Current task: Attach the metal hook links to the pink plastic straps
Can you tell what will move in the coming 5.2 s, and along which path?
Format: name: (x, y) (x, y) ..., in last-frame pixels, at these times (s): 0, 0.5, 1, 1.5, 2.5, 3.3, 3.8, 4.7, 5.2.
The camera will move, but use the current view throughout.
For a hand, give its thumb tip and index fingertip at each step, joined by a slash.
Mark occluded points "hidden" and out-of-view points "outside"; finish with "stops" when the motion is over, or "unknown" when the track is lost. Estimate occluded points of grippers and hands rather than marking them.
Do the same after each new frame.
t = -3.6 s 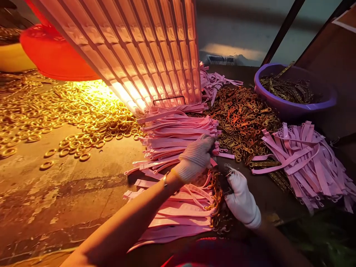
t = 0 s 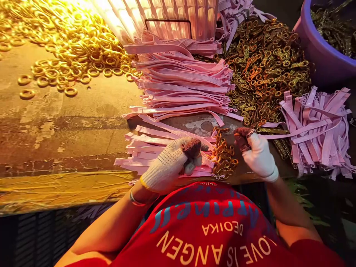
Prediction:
pink plastic strap: hidden hidden hidden hidden (180, 95) (191, 114) (188, 121) (180, 125) (181, 125)
brass hook link: (245, 135) (210, 158) (210, 157) (211, 150) hidden hidden hidden hidden hidden
left hand: (201, 139)/(206, 149) (204, 158)/(210, 152) (211, 158)/(214, 161) (210, 149)/(204, 156) (218, 116)/(212, 126) (211, 144)/(212, 149) (208, 152)/(212, 153) (209, 165)/(214, 163) (208, 164)/(204, 171)
right hand: (237, 139)/(233, 132) (221, 163)/(216, 150) (211, 165)/(205, 151) (214, 162)/(217, 160) (230, 138)/(221, 124) (221, 137)/(221, 138) (226, 155)/(219, 148) (224, 171)/(229, 153) (219, 168)/(218, 165)

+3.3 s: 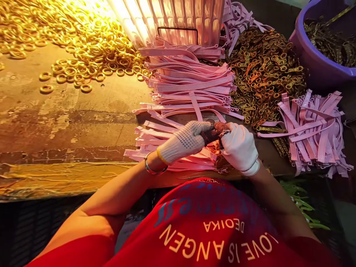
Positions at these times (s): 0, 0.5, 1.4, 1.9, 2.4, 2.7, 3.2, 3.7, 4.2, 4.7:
pink plastic strap: (197, 110) (194, 116) (187, 119) (188, 120) (187, 110) (194, 112) (186, 112) (179, 113) (188, 109) (195, 109)
brass hook link: hidden hidden hidden hidden hidden hidden (252, 105) (235, 115) (212, 128) (213, 129)
left hand: (215, 137)/(215, 141) (212, 144)/(215, 146) (212, 158)/(216, 156) (211, 156)/(208, 162) (204, 136)/(207, 132) (197, 121)/(197, 121) unknown
right hand: (223, 131)/(223, 133) (228, 149)/(221, 143) (226, 162)/(231, 144) (221, 162)/(220, 159) (220, 157)/(224, 159) (242, 118)/(241, 118) (252, 114)/(249, 112) (212, 132)/(209, 133) (220, 135)/(211, 124) (218, 133)/(216, 118)

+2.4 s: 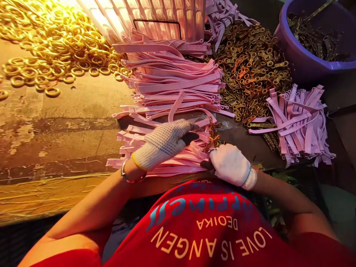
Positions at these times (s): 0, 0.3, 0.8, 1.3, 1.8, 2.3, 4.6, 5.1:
pink plastic strap: (174, 111) (182, 113) (174, 114) (166, 115) (174, 111) (182, 111) (172, 110) (168, 118)
brass hook link: hidden hidden (242, 102) (226, 113) (202, 129) (203, 130) hidden (204, 131)
left hand: (194, 137)/(198, 133) (186, 122)/(186, 122) unknown
right hand: (213, 158)/(217, 159) (233, 116)/(231, 116) (242, 111)/(239, 109) (203, 132)/(200, 134) (211, 136)/(201, 125) (209, 134)/(205, 119) unknown

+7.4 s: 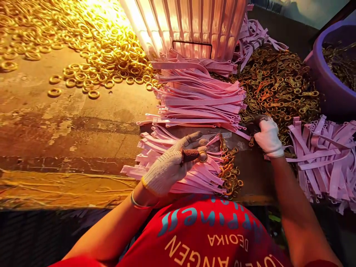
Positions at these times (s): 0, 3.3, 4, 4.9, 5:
pink plastic strap: hidden hidden (185, 125) (184, 133) (185, 134)
right hand: (256, 129)/(254, 126) (203, 209)/(210, 201) (227, 156)/(217, 145) (224, 155)/(215, 144) (223, 152)/(217, 148)

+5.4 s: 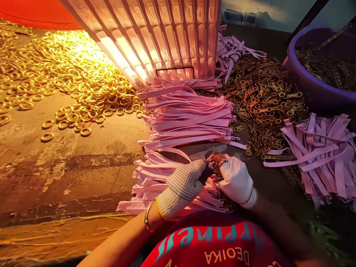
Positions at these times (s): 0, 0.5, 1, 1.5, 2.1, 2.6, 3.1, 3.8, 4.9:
pink plastic strap: (181, 154) (183, 158) (186, 159) (182, 155) (181, 159) (181, 160) (181, 158) hidden hidden
pink plastic strap: hidden hidden hidden hidden hidden hidden hidden (195, 114) (183, 149)
brass hook link: hidden hidden hidden (251, 146) (221, 163) (215, 168) (217, 167) hidden hidden
left hand: (206, 170)/(208, 171) (208, 175)/(211, 176) (205, 180)/(211, 179) (206, 167)/(206, 154) (216, 170)/(215, 155) (217, 176)/(216, 159) (216, 167)/(211, 159) (222, 116)/(225, 111) (223, 171)/(217, 179)
right hand: (219, 166)/(218, 166) (222, 177)/(219, 174) (221, 185)/(222, 185) (255, 145)/(252, 147) (227, 179)/(224, 162) (215, 184)/(209, 165) (219, 186)/(217, 180) (232, 169)/(227, 166) (225, 173)/(222, 169)

